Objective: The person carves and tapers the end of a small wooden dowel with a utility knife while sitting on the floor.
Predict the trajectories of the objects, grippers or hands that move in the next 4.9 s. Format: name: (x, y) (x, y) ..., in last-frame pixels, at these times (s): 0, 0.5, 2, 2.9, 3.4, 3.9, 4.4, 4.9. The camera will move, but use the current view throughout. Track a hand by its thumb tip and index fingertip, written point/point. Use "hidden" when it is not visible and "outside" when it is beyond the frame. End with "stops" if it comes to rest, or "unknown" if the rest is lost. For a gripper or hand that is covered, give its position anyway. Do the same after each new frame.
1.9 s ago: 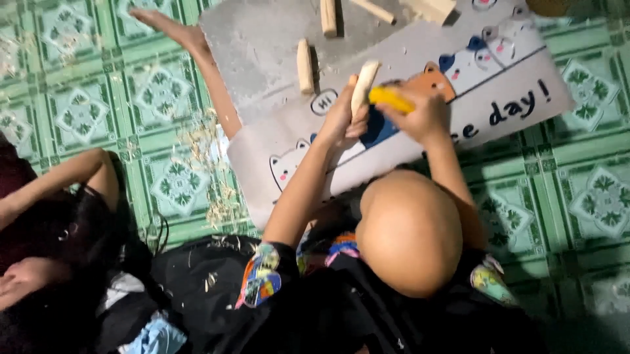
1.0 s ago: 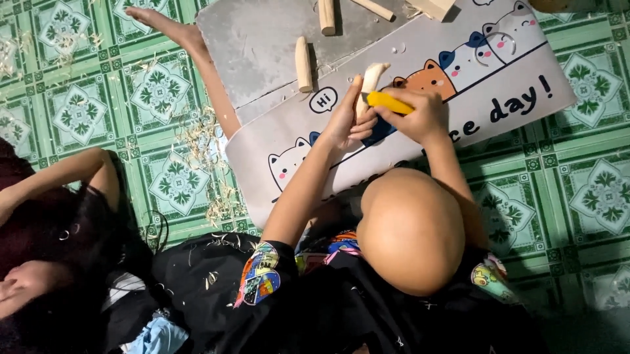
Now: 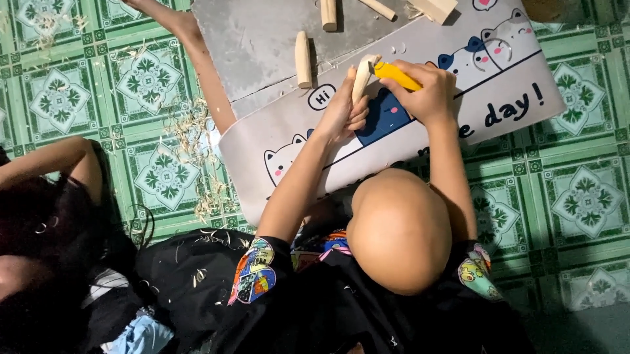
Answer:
pale tapered wooden dowel: (361, 79) (373, 88) (373, 76) (368, 82) (366, 72) (366, 91) stops
yellow utility knife: (397, 76) (456, 33) (404, 82) (402, 82) (405, 68) (397, 92) stops
left hand: (348, 68)/(353, 107) (358, 77)/(374, 99) (356, 70)/(376, 60) (357, 75)/(370, 70) (345, 67)/(371, 75) (382, 93)/(383, 79) (380, 84)/(379, 74) (354, 76)/(379, 64)
right hand: (384, 78)/(394, 60) (445, 37)/(459, 29) (392, 82)/(401, 66) (387, 84)/(400, 68) (393, 68)/(404, 53) (386, 95)/(396, 80) stops

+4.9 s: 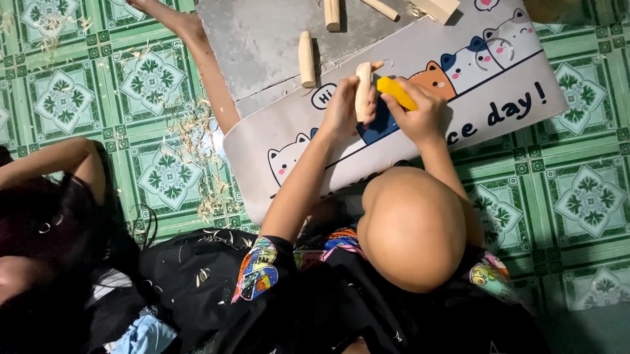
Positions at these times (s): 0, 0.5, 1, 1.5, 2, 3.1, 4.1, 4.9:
yellow utility knife: (396, 93) (391, 97) (421, 75) (419, 86) (390, 104) (391, 105) (488, 48) (395, 88)
left hand: (355, 76)/(379, 64) (357, 69)/(373, 81) (364, 80)/(376, 96) (358, 73)/(372, 88) (358, 75)/(379, 73) (355, 75)/(370, 86) (357, 69)/(378, 78) (354, 73)/(372, 94)
right hand: (385, 93)/(396, 78) (381, 98)/(391, 86) (413, 73)/(416, 79) (408, 88)/(410, 79) (379, 105)/(389, 92) (382, 106)/(390, 94) (480, 45)/(480, 39) (388, 89)/(397, 74)

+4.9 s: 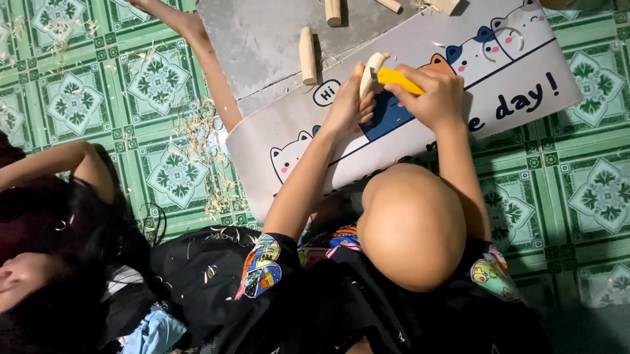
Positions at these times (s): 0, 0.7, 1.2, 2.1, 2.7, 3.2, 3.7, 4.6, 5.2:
yellow utility knife: (399, 81) (429, 55) (409, 83) (410, 83) (414, 77) (493, 39) (393, 94) (439, 67) (397, 88)
left hand: (355, 66)/(374, 88) (351, 62)/(375, 56) (360, 70)/(373, 69) (365, 63)/(389, 55) (366, 65)/(388, 57) (354, 64)/(377, 78) (356, 66)/(375, 89) (355, 65)/(383, 70) (359, 69)/(374, 86)
right hand: (391, 83)/(400, 66) (420, 57)/(430, 43) (397, 85)/(407, 68) (399, 82)/(410, 67) (402, 76)/(413, 62) (485, 37)/(482, 32) (385, 97)/(393, 82) (426, 70)/(437, 57) (387, 90)/(397, 76)

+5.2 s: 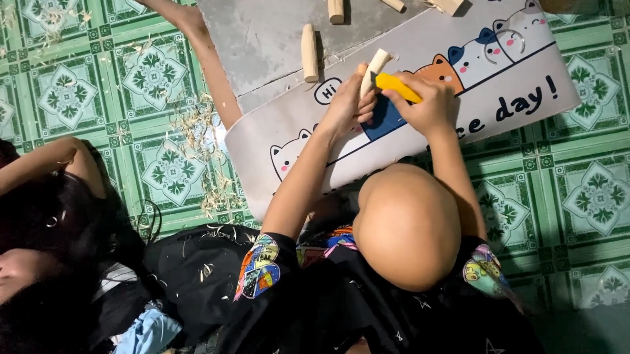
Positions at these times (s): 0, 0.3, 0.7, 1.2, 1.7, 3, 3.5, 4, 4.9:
pale tapered wooden dowel: (372, 74) (377, 81) (368, 75) (370, 73) (374, 76) (372, 71) (369, 67) (369, 72) (378, 88)
yellow utility knife: (397, 88) (461, 35) (392, 93) (392, 98) (399, 90) (397, 83) (402, 66) (459, 45) (475, 42)
left hand: (359, 68)/(374, 85) (363, 71)/(370, 97) (355, 69)/(368, 96) (356, 64)/(379, 65) (359, 69)/(377, 85) (359, 66)/(374, 78) (358, 63)/(373, 64) (360, 66)/(380, 76) (366, 76)/(377, 94)
right hand: (387, 89)/(397, 75) (456, 47)/(448, 39) (385, 96)/(392, 82) (385, 99)/(392, 85) (391, 89)/(400, 73) (385, 87)/(395, 70) (390, 67)/(402, 53) (449, 50)/(456, 38) (464, 34)/(471, 32)

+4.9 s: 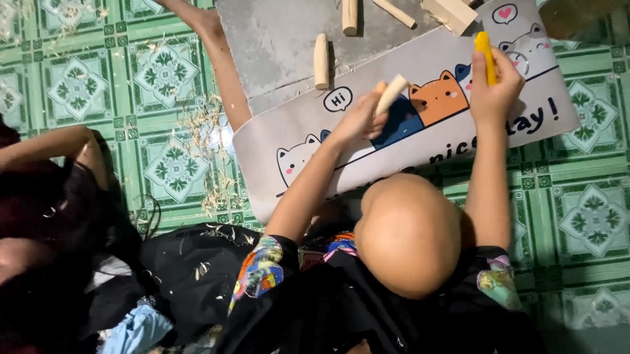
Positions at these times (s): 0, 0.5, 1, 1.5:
pale tapered wooden dowel: (389, 96) (374, 88) (380, 86) (385, 96)
yellow utility knife: (485, 57) (407, 96) (399, 107) (449, 68)
left hand: (378, 83)/(387, 101) (366, 73)/(380, 83) (367, 81)/(381, 72) (378, 83)/(400, 85)
right hand: (476, 49)/(481, 48) (395, 95)/(407, 86) (390, 108)/(399, 95) (442, 67)/(454, 63)

